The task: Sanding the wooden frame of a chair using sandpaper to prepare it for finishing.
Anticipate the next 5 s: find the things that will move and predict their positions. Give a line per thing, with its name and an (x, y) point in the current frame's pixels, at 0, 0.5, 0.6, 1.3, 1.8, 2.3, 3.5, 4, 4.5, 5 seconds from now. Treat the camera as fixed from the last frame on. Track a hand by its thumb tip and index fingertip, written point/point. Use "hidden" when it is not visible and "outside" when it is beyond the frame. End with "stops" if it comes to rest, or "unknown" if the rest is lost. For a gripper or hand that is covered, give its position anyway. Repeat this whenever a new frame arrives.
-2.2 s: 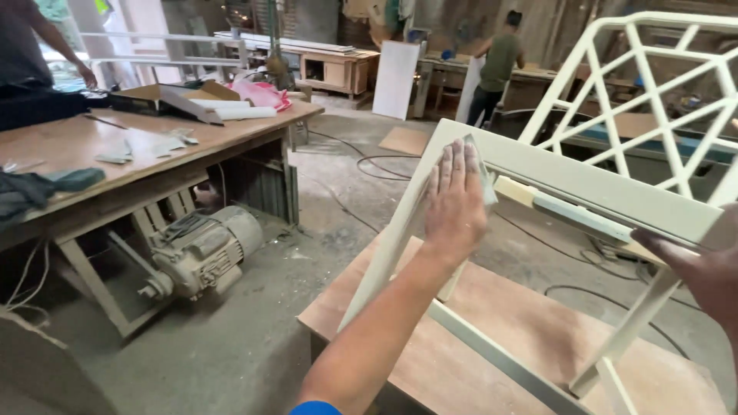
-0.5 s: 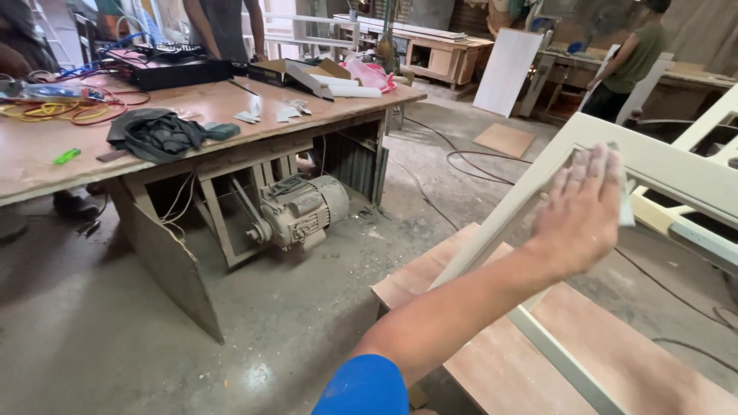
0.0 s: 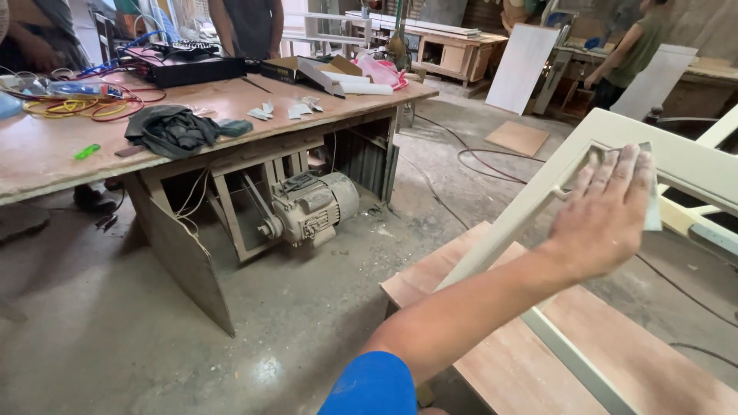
worn pale gray sandpaper piece: (646, 190) (600, 167) (589, 166) (649, 176) (675, 189) (684, 185) (684, 171) (650, 137) (625, 111) (727, 138)
left hand: (640, 215)/(649, 156) (594, 201)/(599, 143) (585, 197)/(592, 138) (688, 197)/(649, 141) (715, 224)/(677, 154) (722, 220)/(685, 148) (714, 191)/(672, 131) unknown

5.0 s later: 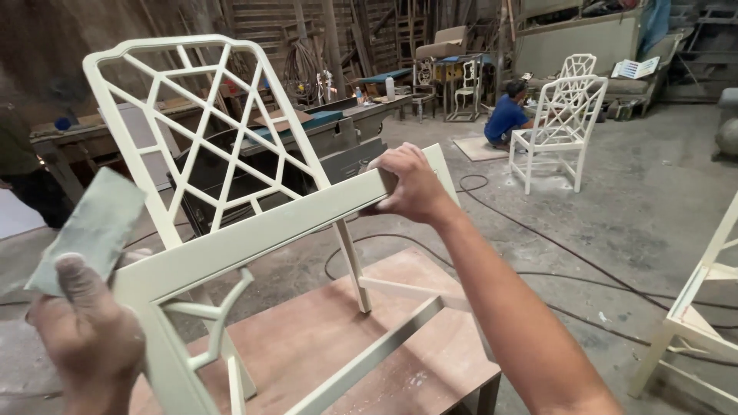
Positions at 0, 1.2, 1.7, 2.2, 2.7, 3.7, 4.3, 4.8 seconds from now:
cream wooden lattice-back chair frame: (271, 231) (231, 237) (230, 234) (230, 229) (247, 228) (251, 228) stops
worn pale gray sandpaper piece: (90, 233) (286, 217) (223, 219) (205, 212) (286, 186) (398, 221) (336, 205) (289, 221)
left hand: (62, 254)/(108, 238) (143, 207)/(177, 227) (140, 197)/(175, 220) (142, 197)/(176, 218) (145, 197)/(175, 214) (144, 199)/(170, 217) (257, 211)/(218, 183) (253, 212)/(243, 205)
right hand: (357, 218)/(369, 177) (300, 242)/(274, 205) (217, 272)/(211, 216) (189, 260)/(187, 203) (265, 227)/(266, 182) (390, 228)/(403, 216) (319, 222)/(336, 221) (293, 238)/(294, 210)

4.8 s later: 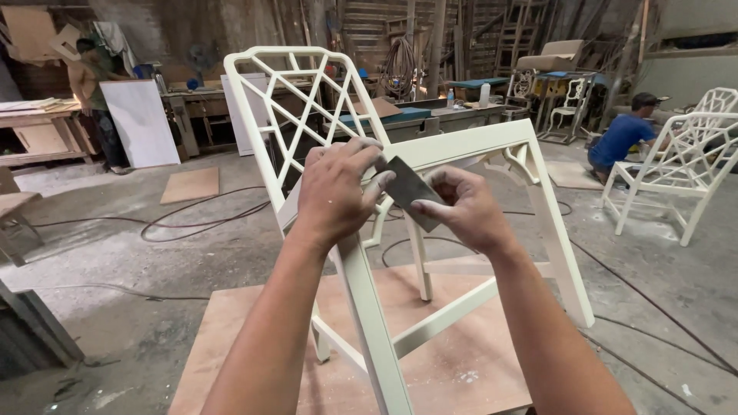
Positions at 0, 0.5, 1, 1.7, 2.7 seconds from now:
cream wooden lattice-back chair frame: (386, 184) (382, 187) (378, 190) (377, 186) (403, 224)
worn pale gray sandpaper piece: (412, 191) (484, 166) (454, 157) (453, 149) (623, 212)
left hand: (391, 176)/(383, 169) (336, 158)/(339, 154) (345, 160)/(351, 162) (339, 162)/(348, 166) (372, 260)/(315, 219)
right hand: (412, 206)/(418, 183) (477, 183)/(490, 181) (451, 203)/(441, 153) (456, 200)/(440, 149) (612, 215)/(632, 207)

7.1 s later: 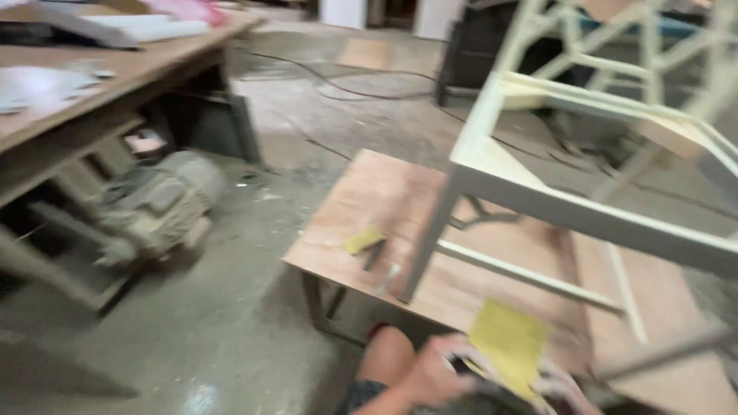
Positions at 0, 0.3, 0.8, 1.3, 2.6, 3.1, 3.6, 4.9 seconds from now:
black sandpaper sheet with yellow backing: (505, 349) (511, 333) (534, 351) outside outside outside outside outside
left hand: (497, 380)/(492, 368) (494, 344)/(477, 298) (521, 341)/(510, 302) (539, 407)/(545, 373) (519, 397)/(525, 373) (512, 379)/(506, 387) (514, 382)/(503, 399) outside
right hand: (537, 397)/(535, 394) (529, 373)/(554, 341) (549, 378)/(539, 372) (536, 398)/(548, 408) (522, 397)/(535, 405) (526, 394)/(541, 406) (535, 407)/outside (552, 398)/outside

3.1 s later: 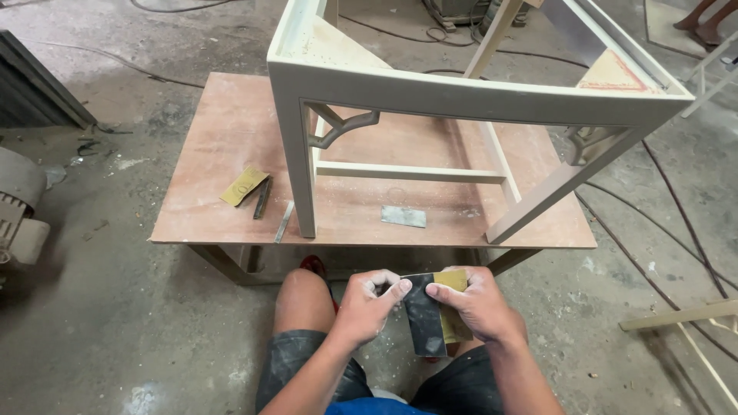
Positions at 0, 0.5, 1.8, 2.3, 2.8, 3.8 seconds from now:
black sandpaper sheet with yellow backing: (436, 312) (442, 322) (448, 311) (449, 305) (427, 297) (426, 286)
left hand: (410, 282)/(406, 290) (410, 286)/(404, 304) (431, 316)/(394, 330) (431, 334)/(391, 335) (389, 298)/(402, 270) (401, 287)/(381, 246)
right hand: (426, 288)/(439, 293) (434, 296)/(457, 303) (447, 283)/(477, 297) (450, 279)/(459, 281) (452, 297)/(459, 267) (449, 295)/(453, 293)

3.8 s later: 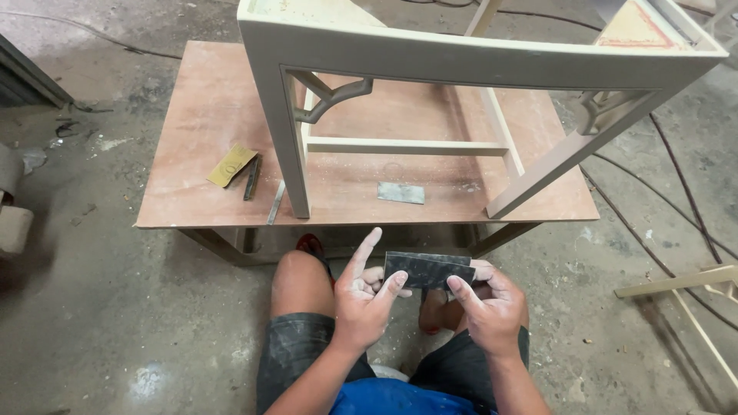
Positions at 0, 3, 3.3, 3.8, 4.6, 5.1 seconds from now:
cream wooden lattice-back chair frame: (461, 32) (461, 32) (461, 32) (461, 32) (461, 32) outside
black sandpaper sheet with yellow backing: (428, 271) hidden hidden hidden (558, 199) (398, 67)

